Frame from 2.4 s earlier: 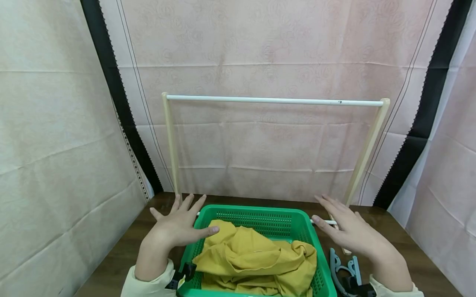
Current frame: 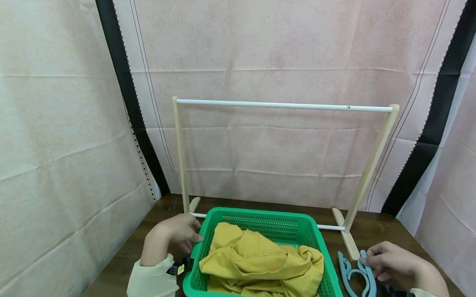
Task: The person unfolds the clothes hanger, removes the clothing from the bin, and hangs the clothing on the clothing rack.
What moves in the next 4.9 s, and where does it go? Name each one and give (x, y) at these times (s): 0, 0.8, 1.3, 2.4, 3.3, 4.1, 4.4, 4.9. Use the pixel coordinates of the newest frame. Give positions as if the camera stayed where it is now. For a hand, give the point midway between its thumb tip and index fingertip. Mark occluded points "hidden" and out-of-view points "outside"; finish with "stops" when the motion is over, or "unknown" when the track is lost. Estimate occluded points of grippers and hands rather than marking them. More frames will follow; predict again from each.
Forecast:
blue folding clothes hanger: (358, 285) (335, 232) (303, 224) (283, 230) (271, 242) (272, 244) stops
left hand: (202, 236) (201, 235) (200, 234) (223, 198) (257, 220) (260, 221) stops
right hand: (364, 262) (346, 214) (318, 206) (297, 211) (283, 223) stops

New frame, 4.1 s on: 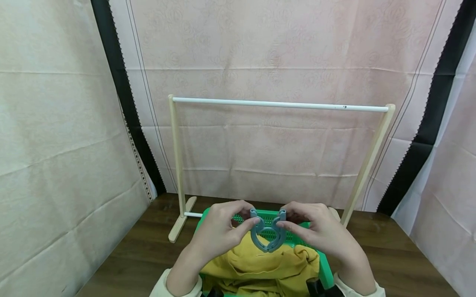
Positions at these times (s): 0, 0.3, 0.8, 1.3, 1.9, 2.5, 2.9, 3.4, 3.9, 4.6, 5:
left hand: (256, 221) (259, 222) (258, 222) (256, 220) (254, 219) (253, 218) (251, 218) (249, 215) (248, 216) (245, 213) (246, 212)
right hand: (278, 224) (277, 224) (277, 224) (280, 223) (285, 223) (288, 223) (290, 223) (293, 223) (293, 224) (292, 228) (289, 231)

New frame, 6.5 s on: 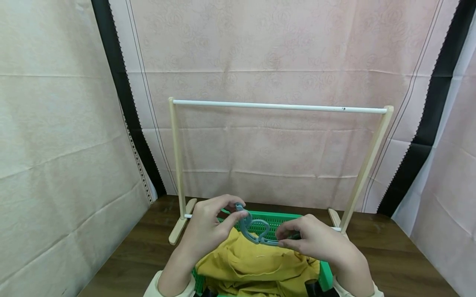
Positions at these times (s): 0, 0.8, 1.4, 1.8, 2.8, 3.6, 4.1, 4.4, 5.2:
blue folding clothes hanger: (260, 239) (263, 236) (266, 233) (271, 230) (280, 222) (284, 215) (282, 213) (277, 216) (273, 219)
left hand: (244, 212) (241, 207) (239, 206) (238, 205) (234, 206) (236, 209) (244, 223) (246, 234) (242, 237)
right hand: (274, 243) (275, 247) (278, 245) (284, 241) (291, 235) (296, 229) (295, 227) (291, 230) (287, 233)

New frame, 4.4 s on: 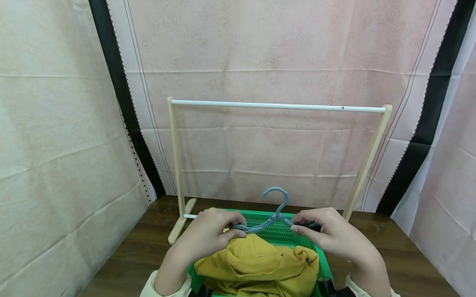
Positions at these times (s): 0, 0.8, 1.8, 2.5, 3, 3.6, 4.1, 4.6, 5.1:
blue folding clothes hanger: (276, 215) (272, 219) (271, 217) (273, 215) (281, 214) (282, 214) (271, 219) (266, 220) (265, 217)
left hand: (245, 234) (241, 237) (238, 235) (232, 225) (225, 220) (222, 214) (229, 206) (243, 210) (242, 214)
right hand: (290, 230) (286, 233) (286, 232) (289, 231) (295, 227) (296, 227) (285, 232) stops

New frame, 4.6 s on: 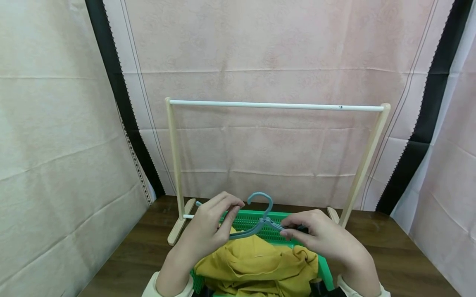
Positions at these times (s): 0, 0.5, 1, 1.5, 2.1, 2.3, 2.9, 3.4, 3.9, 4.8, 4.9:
blue folding clothes hanger: (264, 220) (264, 216) (269, 215) (273, 212) (275, 209) (274, 212) (273, 211) (266, 210) (262, 214) stops
left hand: (241, 210) (240, 214) (243, 222) (245, 226) (244, 228) (242, 231) (239, 232) (241, 232) (243, 236) stops
right hand: (279, 234) (280, 231) (285, 227) (289, 225) (291, 223) (289, 224) (289, 225) (291, 223) (287, 225) (292, 224) (293, 224)

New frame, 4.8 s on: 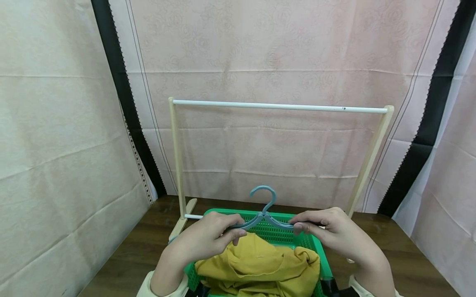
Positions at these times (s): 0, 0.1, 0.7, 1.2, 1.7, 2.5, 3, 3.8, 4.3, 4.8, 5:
blue folding clothes hanger: (263, 214) (263, 215) (263, 214) (260, 213) (255, 210) (262, 216) (269, 222) (265, 217) (264, 214) (262, 212) (261, 210)
right hand: (294, 225) (295, 225) (302, 224) (315, 219) (324, 218) (297, 221) (290, 222) (300, 221) stops

